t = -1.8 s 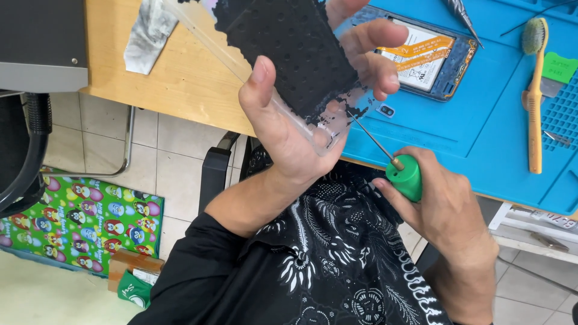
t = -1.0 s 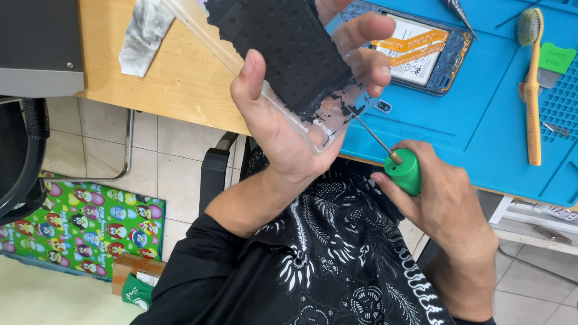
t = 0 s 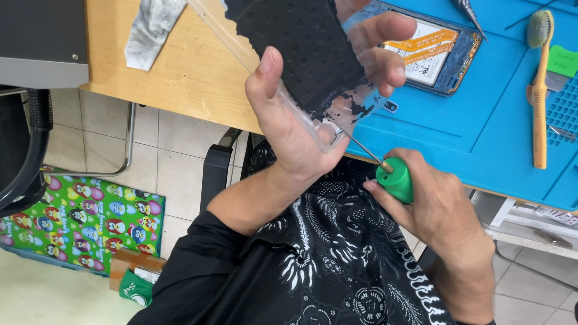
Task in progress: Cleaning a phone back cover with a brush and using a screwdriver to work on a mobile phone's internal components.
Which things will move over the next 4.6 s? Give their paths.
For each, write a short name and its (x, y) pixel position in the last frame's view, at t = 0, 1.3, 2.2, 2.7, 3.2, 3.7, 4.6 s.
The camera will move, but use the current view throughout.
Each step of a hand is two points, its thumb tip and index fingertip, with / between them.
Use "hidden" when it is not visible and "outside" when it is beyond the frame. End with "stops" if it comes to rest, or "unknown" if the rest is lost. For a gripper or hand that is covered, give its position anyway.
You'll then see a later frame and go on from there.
left hand: (270, 50)/(384, 37) (275, 45)/(371, 15) (266, 52)/(359, 19) (265, 55)/(357, 20) (272, 54)/(376, 43) (276, 53)/(375, 42) (275, 53)/(369, 40)

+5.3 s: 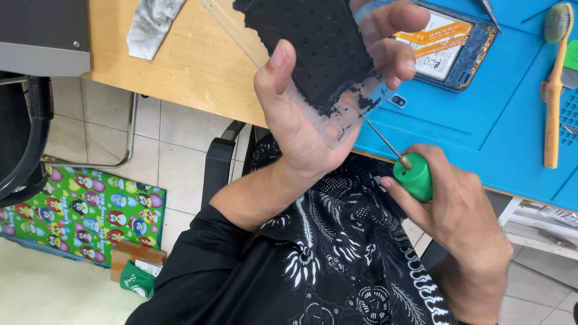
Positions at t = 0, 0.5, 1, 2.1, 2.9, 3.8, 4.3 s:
green rotary tool with metal rod: (414, 176) (411, 178) (411, 181) (415, 178) (415, 178) (422, 175) (426, 176)
left hand: (285, 44)/(396, 35) (279, 44)/(383, 26) (272, 39)/(376, 30) (276, 36)/(389, 25) (272, 37)/(387, 26) (275, 38)/(397, 24) (271, 36)/(398, 19)
right hand: (384, 188)/(409, 155) (383, 189)/(406, 157) (383, 192)/(405, 158) (388, 189)/(411, 157) (387, 189)/(410, 156) (392, 186)/(418, 154) (396, 188)/(421, 157)

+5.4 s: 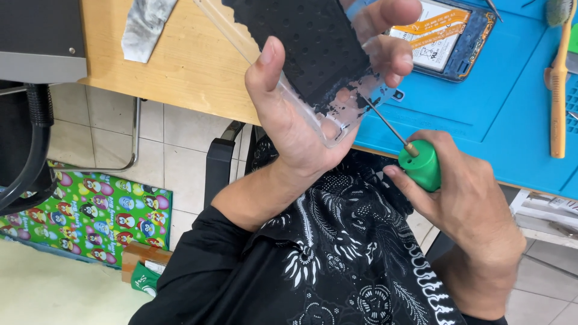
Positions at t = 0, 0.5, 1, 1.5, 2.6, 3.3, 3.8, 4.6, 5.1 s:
clear phone back cover with black patch: (291, 35) (288, 37) (280, 37) (284, 35) (334, 70) (110, 111) (140, 99) (34, 104) (96, 71)
green rotary tool with metal rod: (420, 164) (417, 165) (414, 169) (416, 168) (401, 127) (185, 138) (236, 149) (201, 52) (244, 21)
left hand: (273, 39)/(385, 28) (270, 41)/(382, 28) (260, 37)/(376, 21) (265, 38)/(380, 23) (324, 86)/(355, 68) (211, 166)/(169, 130) (118, 176)/(115, 170) (88, 122)/(56, 76) (148, 134)/(133, 45)
right hand: (390, 176)/(414, 142) (386, 178)/(412, 142) (384, 182)/(408, 147) (386, 181)/(411, 146) (373, 156)/(388, 77) (163, 140)/(161, 128) (209, 159)/(213, 133) (180, 76)/(163, 11) (282, 22)/outside

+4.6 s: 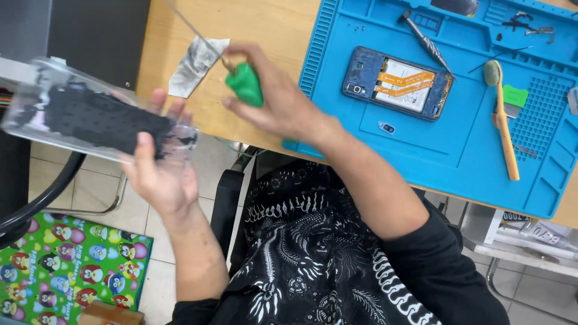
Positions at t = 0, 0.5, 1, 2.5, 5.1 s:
clear phone back cover with black patch: (101, 117) (167, 92) (447, 112) (402, 119) (327, 140)
green rotary tool with metal rod: (246, 85) (267, 69) stops
yellow toothbrush: (501, 119) (501, 119) (505, 116) outside (555, 130)
left hand: (146, 133)/(118, 99) (208, 136)/(197, 76) (496, 131)/(544, 77) (461, 135)/(482, 85) (340, 135)/(362, 100)
right hand: (226, 101)/(226, 55) (306, 68)/(319, 16) (526, 161)/(531, 157) (548, 271)/(534, 267) (574, 186)/(577, 148)

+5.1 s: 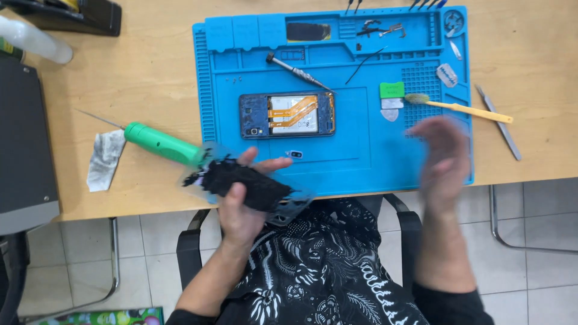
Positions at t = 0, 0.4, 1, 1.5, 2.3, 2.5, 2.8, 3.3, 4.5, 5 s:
clear phone back cover with black patch: (246, 185) (285, 203) (106, 182) (114, 170) stops
green rotary tool with metal rod: (163, 144) (163, 144) (163, 144) (179, 124) (156, 127) stops
silver precision screwdriver: (299, 73) (299, 73) (298, 72) (354, 25) (369, 44) (374, 51) (393, 88) (395, 135) (370, 151) (376, 150)
left hand: (239, 187)/(252, 148) (262, 193)/(258, 166) (89, 222)/(76, 207) (227, 142)/(205, 130) (224, 78)/(225, 84) unknown
right hand: (462, 160)/(458, 122) (319, 207)/(316, 200) (305, 84)/(302, 65) (344, 32)/(347, 25) (360, 44)/(362, 38) (376, 44)/(370, 43) (396, 74)/(400, 63) (393, 131)/(434, 112) (376, 155)/(421, 137) (379, 156)/(427, 141)

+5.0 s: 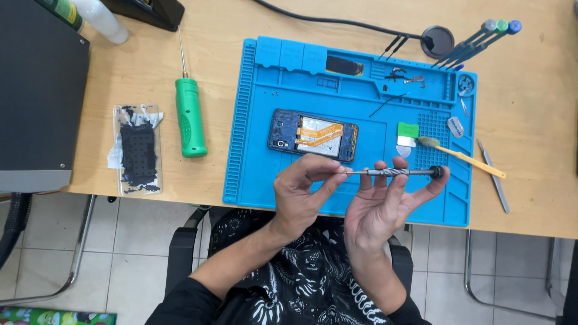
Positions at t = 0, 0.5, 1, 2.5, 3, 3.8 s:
silver precision screwdriver: (396, 172) (394, 169) (396, 169) (395, 152) (387, 158) (376, 151)
left hand: (345, 178)/(338, 167) (346, 173)/(338, 159) (345, 171)/(336, 157) (295, 150)/(285, 119) (294, 150)/(285, 120) (295, 149)/(284, 110)
right hand: (403, 176)/(443, 172) (401, 172)/(442, 170) (403, 171)/(447, 174) (382, 152)/(421, 151) (374, 158)/(408, 160) (369, 155)/(391, 150)

